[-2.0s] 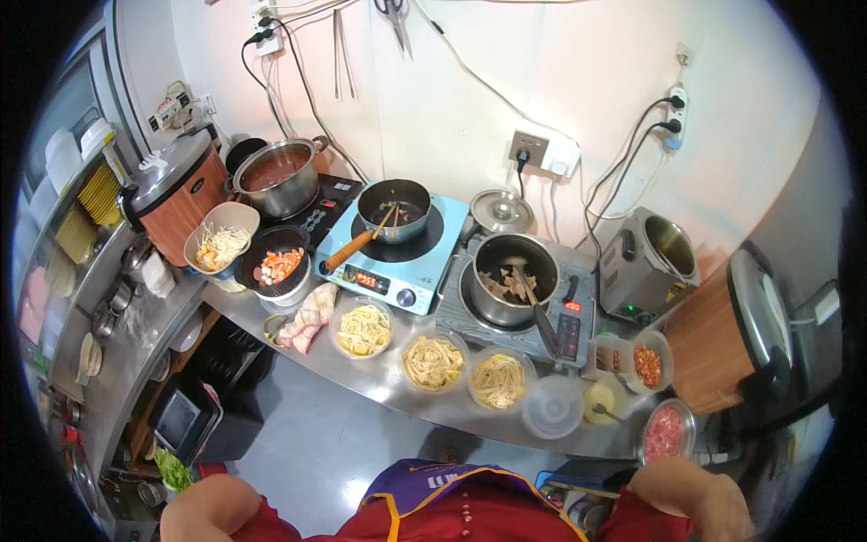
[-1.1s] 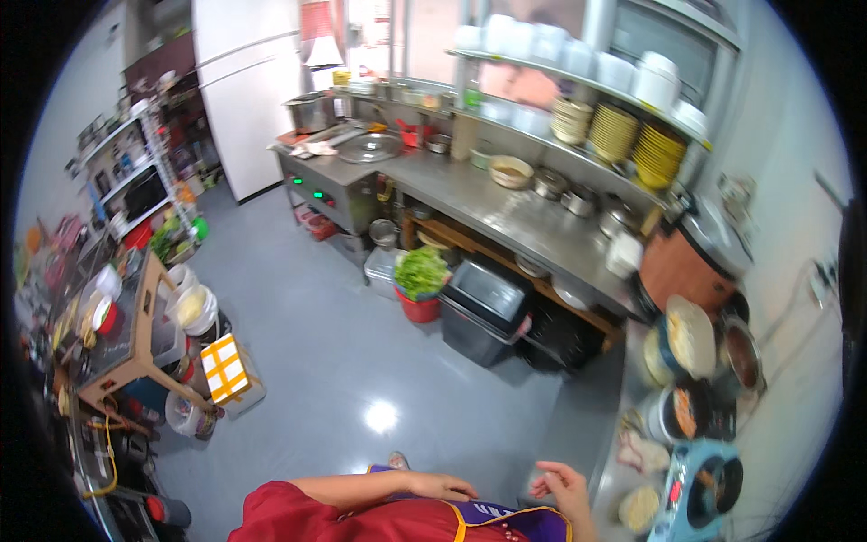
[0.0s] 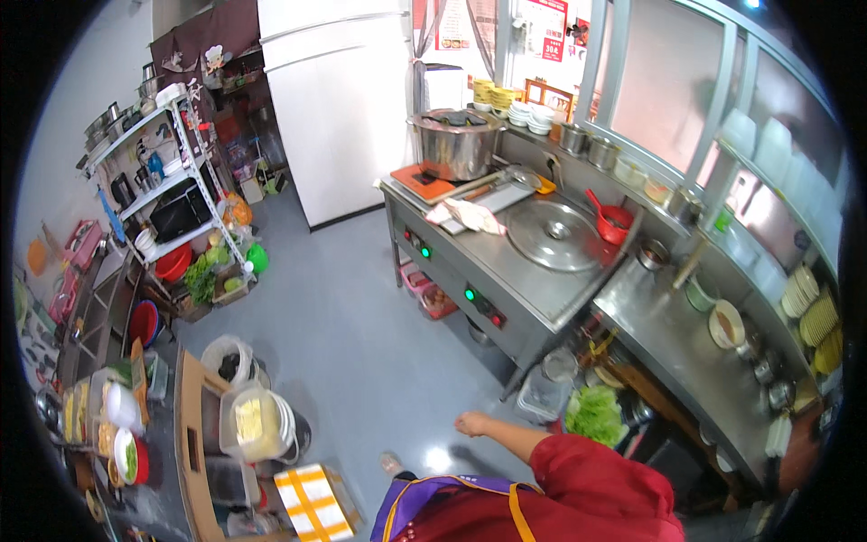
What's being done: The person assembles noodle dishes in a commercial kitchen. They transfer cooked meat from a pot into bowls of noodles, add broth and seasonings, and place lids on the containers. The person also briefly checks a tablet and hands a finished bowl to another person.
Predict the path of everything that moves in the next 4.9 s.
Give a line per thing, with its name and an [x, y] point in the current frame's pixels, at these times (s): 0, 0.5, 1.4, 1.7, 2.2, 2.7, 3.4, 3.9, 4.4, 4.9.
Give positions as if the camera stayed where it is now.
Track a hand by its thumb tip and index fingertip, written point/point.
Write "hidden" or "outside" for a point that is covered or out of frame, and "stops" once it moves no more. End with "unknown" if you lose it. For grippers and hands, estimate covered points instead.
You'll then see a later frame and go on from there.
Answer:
left hand: [350, 530]/[351, 530] [274, 324]/[276, 325] [315, 177]/[316, 180] [369, 165]/[370, 168] [425, 153]/[425, 156] [490, 146]/[491, 148] [547, 148]/[547, 151] [539, 159]/[539, 162] stops
right hand: [456, 429]/[459, 429] [398, 329]/[399, 330] [369, 168]/[371, 169] [406, 157]/[409, 160] [462, 144]/[465, 148] [535, 143]/[537, 142] [542, 158]/[540, 160] [547, 179]/[553, 181] [546, 180]/[554, 180] [543, 186]/[549, 187]

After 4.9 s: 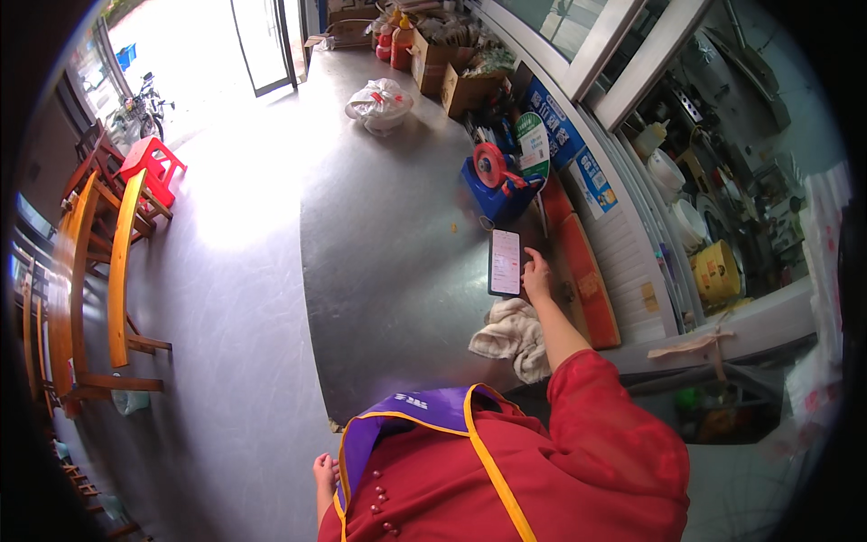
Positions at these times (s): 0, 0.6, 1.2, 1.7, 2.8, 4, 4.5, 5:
left hand: [328, 453]/[329, 451] [328, 446]/[329, 444] [330, 449]/[331, 448] [324, 445]/[324, 442] [337, 479]/[333, 475] [334, 374]/[305, 359] [334, 375]/[307, 365] [335, 377]/[310, 367]
right hand: [531, 260]/[526, 248] [527, 264]/[517, 260] [528, 264]/[528, 254] [488, 283]/[527, 257] [530, 301]/[528, 294] [530, 293]/[519, 286] [527, 271]/[522, 257] [516, 255]/[510, 242]

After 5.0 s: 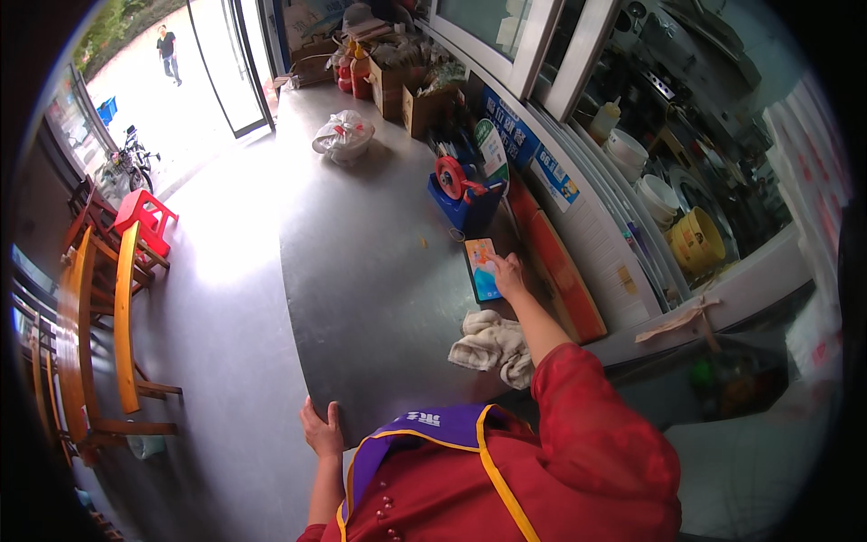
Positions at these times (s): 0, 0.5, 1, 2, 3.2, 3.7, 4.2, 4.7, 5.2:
right hand: [496, 265]/[488, 254] [509, 262]/[504, 251] [513, 271]/[511, 260] [519, 267]/[520, 258] [518, 273]/[516, 265] [512, 273]/[511, 264] [510, 281]/[504, 275] [508, 297]/[498, 294] [500, 281]/[510, 269]

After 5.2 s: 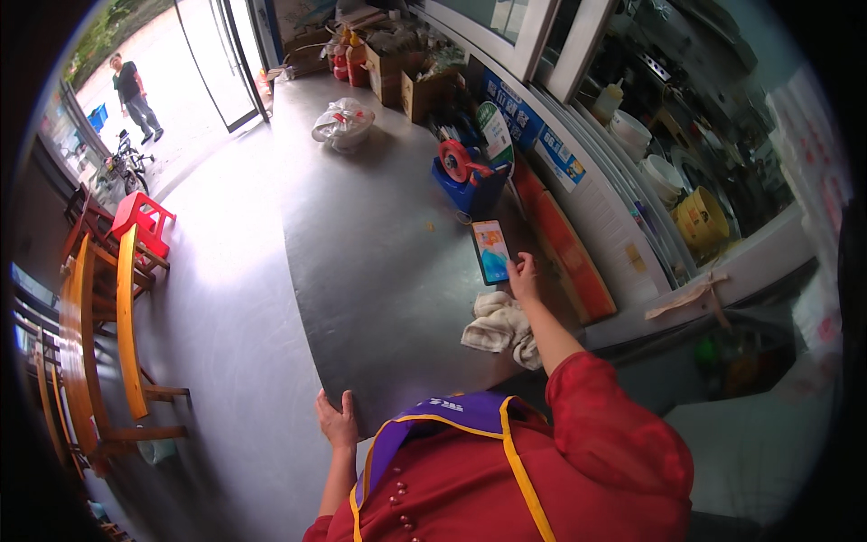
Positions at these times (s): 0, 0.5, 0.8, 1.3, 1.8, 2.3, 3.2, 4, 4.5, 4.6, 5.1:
smartphone: [492, 252] [514, 239] stops
small yellow rubber band: [429, 226] [429, 226] [424, 239] [414, 262] [404, 287] [367, 387] [373, 397] [377, 392] [384, 389] [382, 390] [351, 413]
left hand: [347, 393]/[324, 389] [349, 391]/[325, 388] [353, 395]/[327, 393] [358, 394]/[332, 393] [358, 388]/[322, 380] [362, 379]/[363, 366] [353, 371]/[361, 372] [360, 378]/[371, 376] [374, 384]/[369, 368] [370, 385]/[364, 373] [337, 397]/[347, 401]
right hand: [507, 263]/[517, 251] [496, 251]/[507, 233] [436, 227]/[441, 226] [463, 217]/[462, 215] [404, 272]/[406, 269] [373, 369]/[374, 365] [385, 372]/[388, 370] [378, 368]/[380, 370] [389, 364]/[392, 365] [387, 366]/[391, 368] [357, 390]/[361, 390]

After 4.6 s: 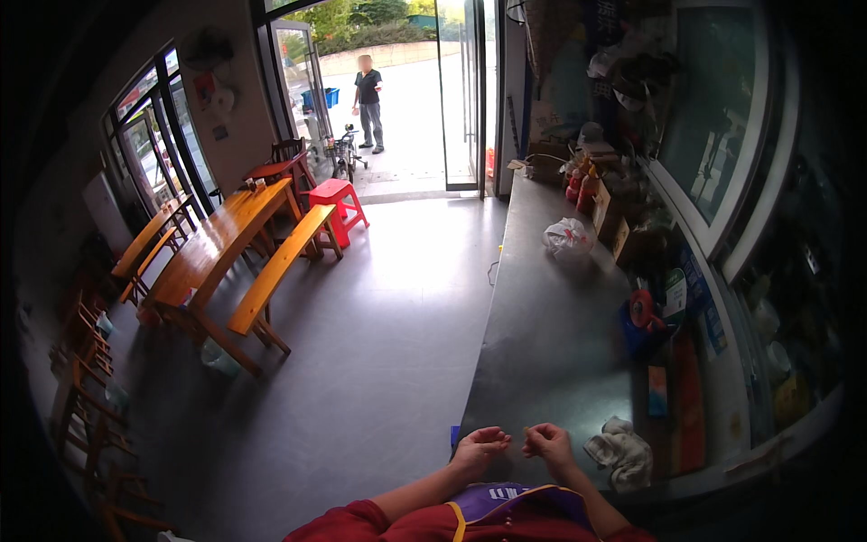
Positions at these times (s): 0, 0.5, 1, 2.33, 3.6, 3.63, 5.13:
small yellow rubber band: [522, 442] [486, 445] [475, 451] [448, 479] outside outside hidden
left hand: [499, 440]/[499, 429] [465, 435]/[470, 442] [465, 449]/[475, 445] [452, 484]/[456, 489] outside outside [706, 527]/[703, 528]
right hand: [530, 430]/[528, 434] [497, 434]/[496, 438] [478, 450]/[477, 451] [458, 486]/[456, 473] outside outside unknown

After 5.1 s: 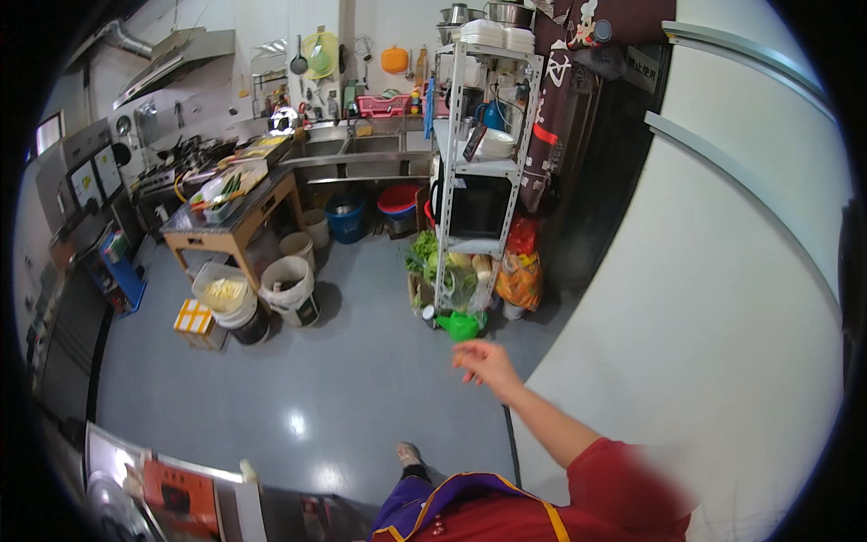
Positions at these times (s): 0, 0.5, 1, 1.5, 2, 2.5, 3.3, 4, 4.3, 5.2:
left hand: [357, 536]/[358, 540] [323, 346]/[323, 350] [337, 342]/[337, 347] [344, 314]/[345, 322] [346, 334]/[344, 338] [334, 325]/[333, 330] [223, 300]/[226, 303] [161, 424]/[163, 423] [110, 375]/[112, 377] [75, 369]/[76, 370]
right hand: [461, 357]/[455, 349] [494, 136]/[496, 138] [527, 96]/[532, 100] [496, 120]/[499, 123] [476, 130]/[479, 131] [415, 148]/[416, 147] [270, 248]/[273, 245] [157, 316]/[160, 321] [132, 313]/[137, 316] [68, 301]/[68, 302]

